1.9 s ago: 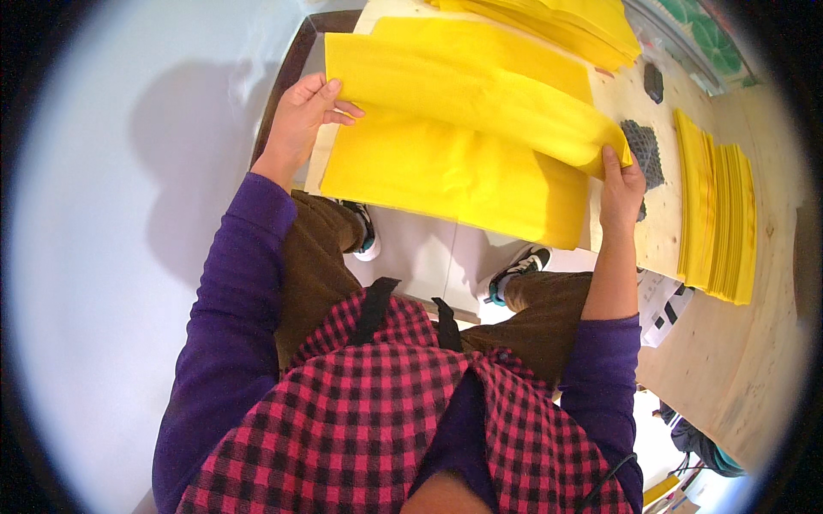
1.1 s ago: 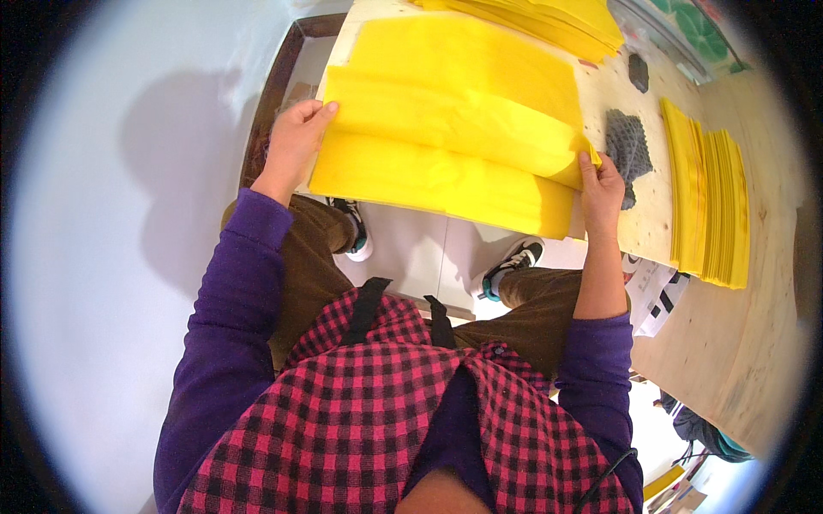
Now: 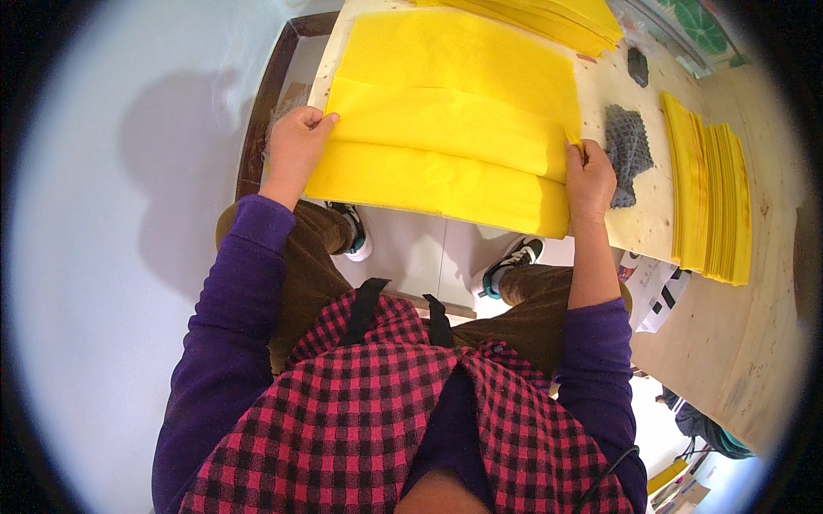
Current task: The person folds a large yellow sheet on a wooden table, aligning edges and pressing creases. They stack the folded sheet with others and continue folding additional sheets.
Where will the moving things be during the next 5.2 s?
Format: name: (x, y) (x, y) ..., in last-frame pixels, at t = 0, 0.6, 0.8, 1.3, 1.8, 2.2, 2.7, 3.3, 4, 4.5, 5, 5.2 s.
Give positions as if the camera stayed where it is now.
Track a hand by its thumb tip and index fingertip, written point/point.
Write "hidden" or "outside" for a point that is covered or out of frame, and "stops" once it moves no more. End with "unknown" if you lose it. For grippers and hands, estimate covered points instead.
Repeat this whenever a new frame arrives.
left hand: (333, 118)/(321, 126) (337, 115)/(322, 122) (340, 114)/(324, 121) (345, 114)/(331, 121) (338, 112)/(327, 113) (509, 163)/(514, 129) unknown
right hand: (570, 145)/(578, 148) (566, 145)/(583, 136) (569, 145)/(584, 135) (361, 135)/(381, 95) (529, 150)/(565, 131) (530, 150)/(566, 131) (514, 141)/(552, 119) (539, 161)/(572, 137) (583, 170)/(569, 178) (564, 172)/(534, 182) (576, 155)/(568, 152) (578, 161)/(570, 160)

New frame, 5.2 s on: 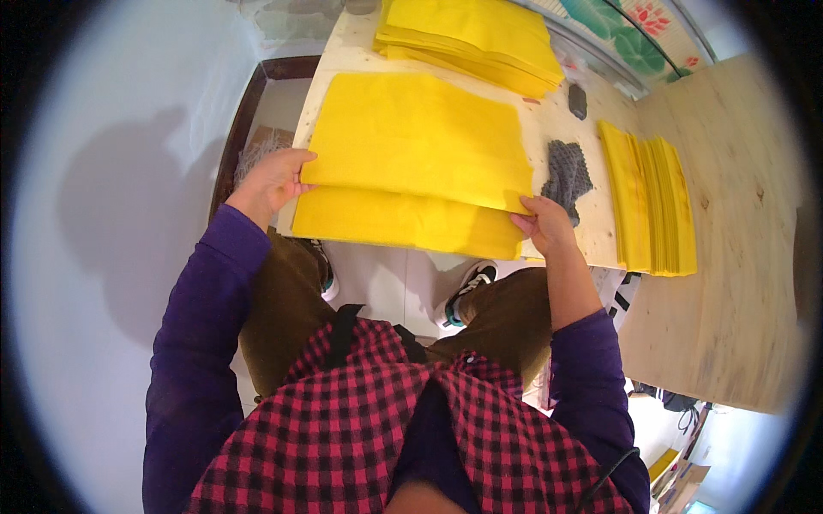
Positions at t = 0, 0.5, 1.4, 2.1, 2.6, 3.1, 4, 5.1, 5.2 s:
folded bundle of yellow sheets: (419, 136) (419, 150) (421, 152) (420, 155) (419, 153) (420, 156) stops
left hand: (312, 152)/(320, 150) (334, 100)/(333, 100) (339, 100)/(340, 89) (339, 103)/(337, 97) (333, 103)/(331, 100) (324, 113)/(335, 106) (347, 71)/(353, 68) (442, 115)/(430, 98) (455, 118)/(438, 106)
right hand: (526, 193)/(519, 193) (524, 149)/(521, 153) (528, 145)/(528, 137) (524, 146)/(523, 134) (530, 147)/(524, 139) (526, 152)/(525, 147) (532, 164)/(525, 164) stops

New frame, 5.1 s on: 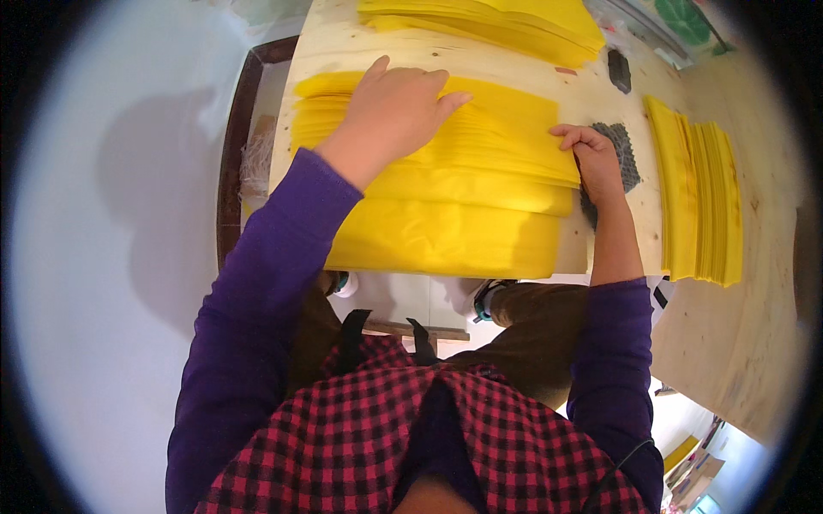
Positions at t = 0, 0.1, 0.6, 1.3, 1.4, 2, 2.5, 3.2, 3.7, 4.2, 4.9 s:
grey textured cloth: (621, 159) (621, 159) (621, 159) (621, 159) (621, 159) (621, 159) (613, 152) (613, 114) stops
left hand: (452, 101)/(435, 78) (470, 102)/(448, 85) (451, 146)/(450, 107) (431, 144)/(421, 104) (427, 145)/(417, 105) unknown
right hand: (571, 148)/(565, 147) (569, 149)/(564, 147) (569, 146)/(562, 143) (559, 137)/(554, 127) (559, 136)/(554, 126) (587, 135)/(587, 124) (619, 132)/(622, 116) (484, 145)/(526, 118) (515, 148)/(556, 132) (376, 113)/(417, 82) unknown

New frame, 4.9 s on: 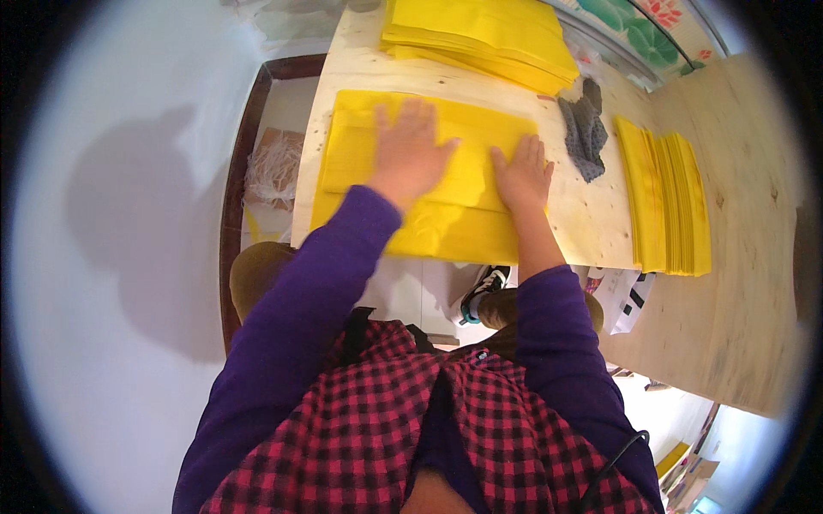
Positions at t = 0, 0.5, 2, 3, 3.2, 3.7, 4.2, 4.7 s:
folded bundle of yellow sheets: (440, 152) (440, 152) (450, 154) (590, 257) (639, 239) (652, 208) (633, 203) (633, 208)
left hand: (451, 143)/(426, 109) (393, 135)/(362, 106) (373, 128)/(347, 98) (556, 233)/(557, 220) (626, 213)/(628, 203) (649, 161)/(649, 159) (621, 159)/(620, 157) (619, 160)/(617, 157)

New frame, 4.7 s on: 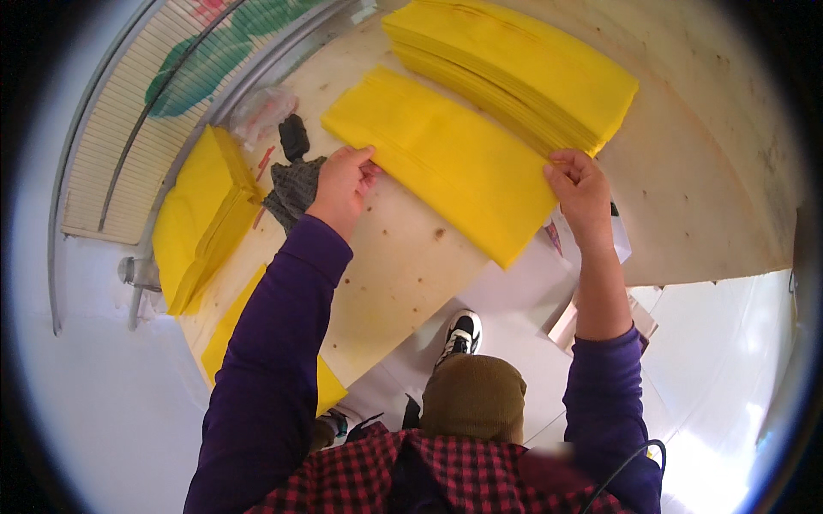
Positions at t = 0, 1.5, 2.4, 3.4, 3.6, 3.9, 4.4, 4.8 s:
folded bundle of yellow sheets: (445, 162) (447, 160) (421, 153) stops
left hand: (370, 147)/(365, 148) (422, 115)/(421, 95) (422, 120)/(421, 99) (427, 122)/(426, 103) (423, 117)/(423, 100) (427, 116)/(426, 103) (424, 116)/(424, 101) (455, 111)/(449, 86)
right hand: (550, 166)/(552, 158) (525, 207)/(550, 166) (489, 156)/(483, 134) (409, 80)/(418, 78) (412, 79)/(413, 75) (413, 75)/(414, 71) (439, 141)/(456, 96) unknown

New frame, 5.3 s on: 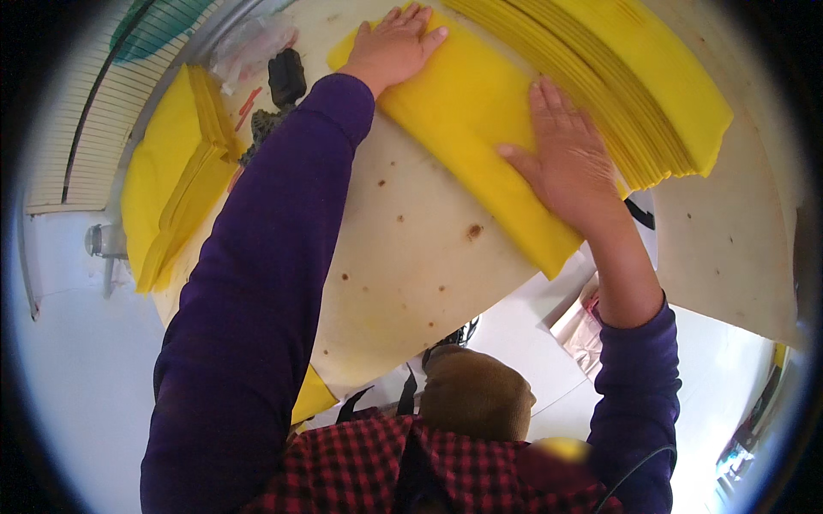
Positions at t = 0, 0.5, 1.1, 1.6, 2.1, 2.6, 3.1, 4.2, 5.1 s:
flat yellow sheets: (311, 393) (311, 393) (311, 393) (311, 393) (311, 393) (233, 371) (233, 362) (204, 399) (108, 322)
left hand: (439, 39)/(424, 9) (407, 15)/outside (154, 412)/(137, 386) (212, 448)/(200, 436) (221, 442)/(208, 433) (222, 444)/(212, 435) (223, 443)/(211, 433) (223, 435)/(205, 418) (84, 318)/(83, 307)
right hand: (505, 147)/(541, 87) (529, 168)/(563, 109) (482, 186)/(505, 116) (491, 140)/(504, 86) (324, 377)/(282, 359) (315, 374)/(287, 364) (303, 364)/(293, 352) (307, 391)/(283, 385) (69, 197)/(69, 179)

